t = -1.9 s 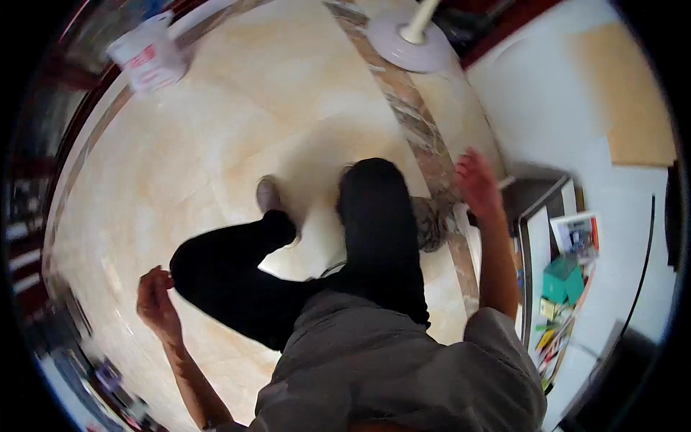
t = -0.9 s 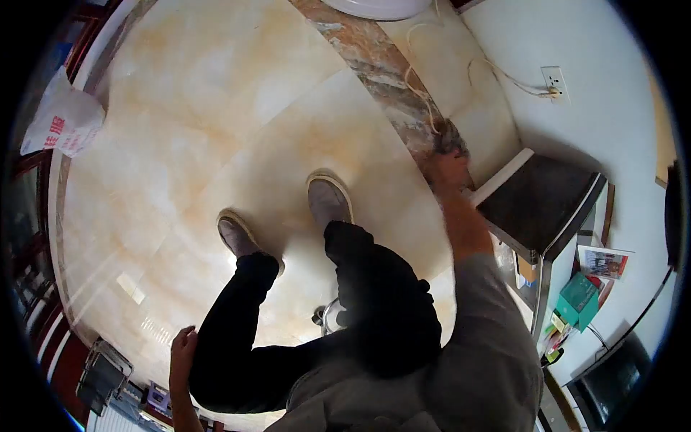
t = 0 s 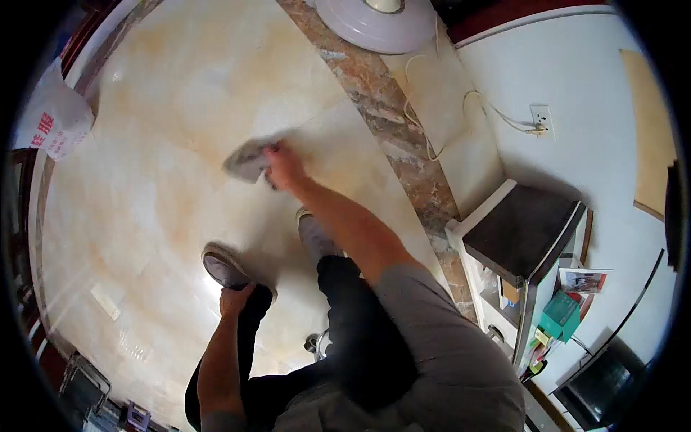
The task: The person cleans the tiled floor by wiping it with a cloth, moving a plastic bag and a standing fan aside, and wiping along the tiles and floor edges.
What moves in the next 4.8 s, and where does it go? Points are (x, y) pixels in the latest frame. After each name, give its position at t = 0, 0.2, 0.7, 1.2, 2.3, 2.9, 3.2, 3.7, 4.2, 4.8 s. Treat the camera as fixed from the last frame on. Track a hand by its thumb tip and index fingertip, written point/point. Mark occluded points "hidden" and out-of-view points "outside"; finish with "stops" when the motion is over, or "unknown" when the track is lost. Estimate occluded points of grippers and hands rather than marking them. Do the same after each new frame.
grey cleaning cloth: (250, 161) (306, 145) (259, 161) (432, 202) (408, 284) (414, 319) (447, 265) (434, 316) (420, 265) (421, 282)
left hand: (256, 284)/(239, 289) (254, 287)/(240, 291) (256, 286)/(243, 289) (253, 286)/(240, 290) (254, 286)/(239, 290) (257, 307)/(239, 293) (267, 333)/(257, 317) (266, 333)/(255, 317) (262, 366)/(241, 348) (198, 368)/(196, 360)
right hand: (272, 167)/(269, 151) (315, 154)/(324, 141) (275, 172)/(273, 153) (419, 204)/(432, 193) (416, 290)/(419, 279) (414, 334)/(421, 322) (446, 271)/(450, 265) (430, 322)/(434, 319) (416, 277)/(422, 264) (409, 270)/(425, 267)

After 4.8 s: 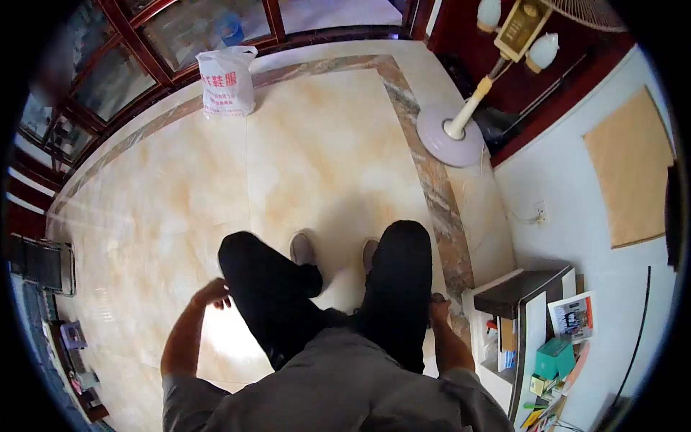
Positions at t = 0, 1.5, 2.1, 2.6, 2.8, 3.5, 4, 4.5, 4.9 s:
grey cleaning cloth: (437, 301) (379, 149) (362, 123) (350, 105) (345, 99) hidden hidden hidden hidden
white plastic bag with red print: (228, 82) (228, 82) (227, 77) (183, 119) (162, 171) (145, 159) (185, 66) (141, 135) (87, 335)
left hand: (233, 291)/(232, 289) (212, 110)/(203, 103) (207, 68)/(206, 68) (154, 126)/(152, 134) (135, 169)/(137, 174) (138, 148)/(139, 148) (187, 47)/(191, 46) (113, 200)/(114, 200) (132, 355)/(134, 365)
right hand: (430, 294)/(441, 302) (371, 141)/(376, 153) (352, 113)/(360, 119) (340, 105)/(349, 106) (336, 100)/(348, 98) (289, 102)/(292, 104) (273, 104)/(276, 106) (266, 105)/(270, 106) (259, 108)/(263, 109)

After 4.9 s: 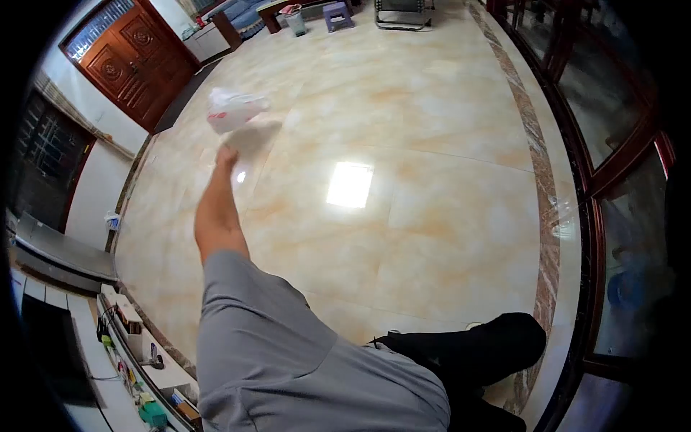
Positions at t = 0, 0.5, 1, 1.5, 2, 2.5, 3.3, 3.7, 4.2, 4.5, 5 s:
grey cleaning cloth: hidden hidden outside outside (528, 392) outside (545, 410) (580, 321) (537, 408) (560, 310) (528, 424)
white plastic bag with red print: (233, 109) (182, 115) (182, 115) (182, 115) (182, 115) (182, 115) (182, 115) (182, 115) (182, 115) (182, 115) hidden
left hand: (238, 150)/(233, 148) (404, 257)/(406, 245) (529, 298)/(532, 292) (495, 337)/(498, 314) (504, 344)/(504, 325) (507, 343)/(510, 320) (511, 334)/(512, 306) (511, 332)/(514, 306) (514, 332)/(514, 306) (515, 333)/(516, 307) (513, 335)/(511, 310)
right hand: (480, 353)/(481, 353) (476, 378)/(476, 378) outside outside (520, 396)/(526, 399) outside (547, 407)/(546, 411) (572, 322)/(578, 321) (532, 403)/(536, 405) (551, 316)/(555, 313) (525, 426)/(524, 427)

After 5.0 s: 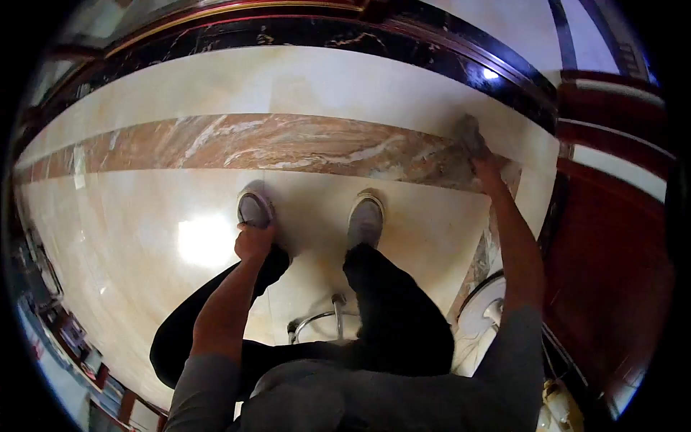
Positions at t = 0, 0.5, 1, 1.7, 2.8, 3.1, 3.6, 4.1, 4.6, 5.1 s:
grey cleaning cloth: (471, 138) (295, 150) (495, 228) (462, 167) (460, 226) (436, 210) (448, 317) (459, 289) (381, 243) (458, 235)
left hand: (276, 221)/(241, 229) (280, 221)/(243, 228) (278, 221)/(248, 228) (277, 224)/(248, 232) (267, 229)/(247, 232) (257, 265)/(244, 253) (229, 354)/(241, 336) (289, 360)/(265, 345) (308, 329)/(278, 310) (305, 325)/(271, 317)
right hand: (472, 151)/(476, 141) (303, 160)/(300, 139) (495, 221)/(506, 214) (458, 188)/(469, 173) (446, 224)/(459, 221) (435, 216)/(441, 206) (461, 311)/(467, 303) (460, 288)/(467, 282) (371, 264)/(376, 251) (446, 239)/(461, 229)

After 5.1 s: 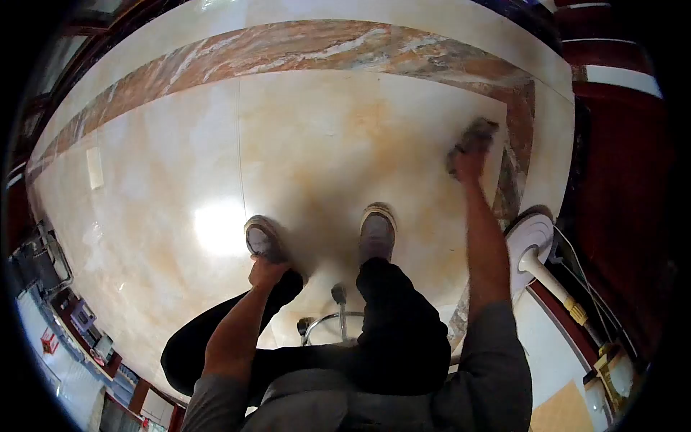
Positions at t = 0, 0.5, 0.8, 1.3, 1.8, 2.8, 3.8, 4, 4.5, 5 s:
grey cleaning cloth: (473, 143) (359, 112) (450, 94) (282, 101) (285, 66) (236, 75) (237, 104) (239, 82) (237, 91) (251, 76)
right hand: (458, 148)/(475, 135) (366, 133)/(366, 116) (433, 102)/(441, 90) (297, 109)/(294, 99) (279, 86)/(278, 81) (243, 96)/(240, 87) (245, 133)/(239, 113) (241, 108)/(237, 90) (249, 115)/(240, 99) (260, 104)/(251, 84)

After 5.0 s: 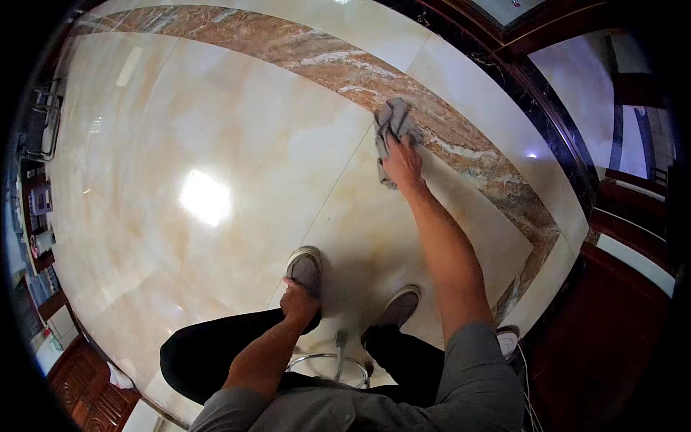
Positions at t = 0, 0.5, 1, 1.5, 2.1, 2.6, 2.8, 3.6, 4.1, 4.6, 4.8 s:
grey cleaning cloth: (395, 129) (400, 127) (397, 133) (415, 151) (385, 150) (368, 167) (359, 180) (487, 305) (463, 262) (476, 235) (384, 202)
left hand: (314, 299)/(284, 276) (314, 300)/(282, 278) (313, 301)/(281, 279) (316, 302)/(283, 280) (327, 303)/(305, 288) (328, 304)/(298, 285) (317, 301)/(285, 282) (324, 315)/(310, 291) (329, 312)/(315, 291) (324, 313)/(300, 287) (324, 311)/(298, 284)
right hand: (388, 159)/(390, 134) (400, 159)/(398, 134) (393, 165)/(393, 140) (418, 166)/(424, 149) (389, 163)/(408, 152) (361, 184)/(365, 181) (364, 186)/(371, 166) (472, 305)/(483, 301) (459, 275)/(471, 262) (451, 248)/(461, 240) (364, 227)/(370, 214)

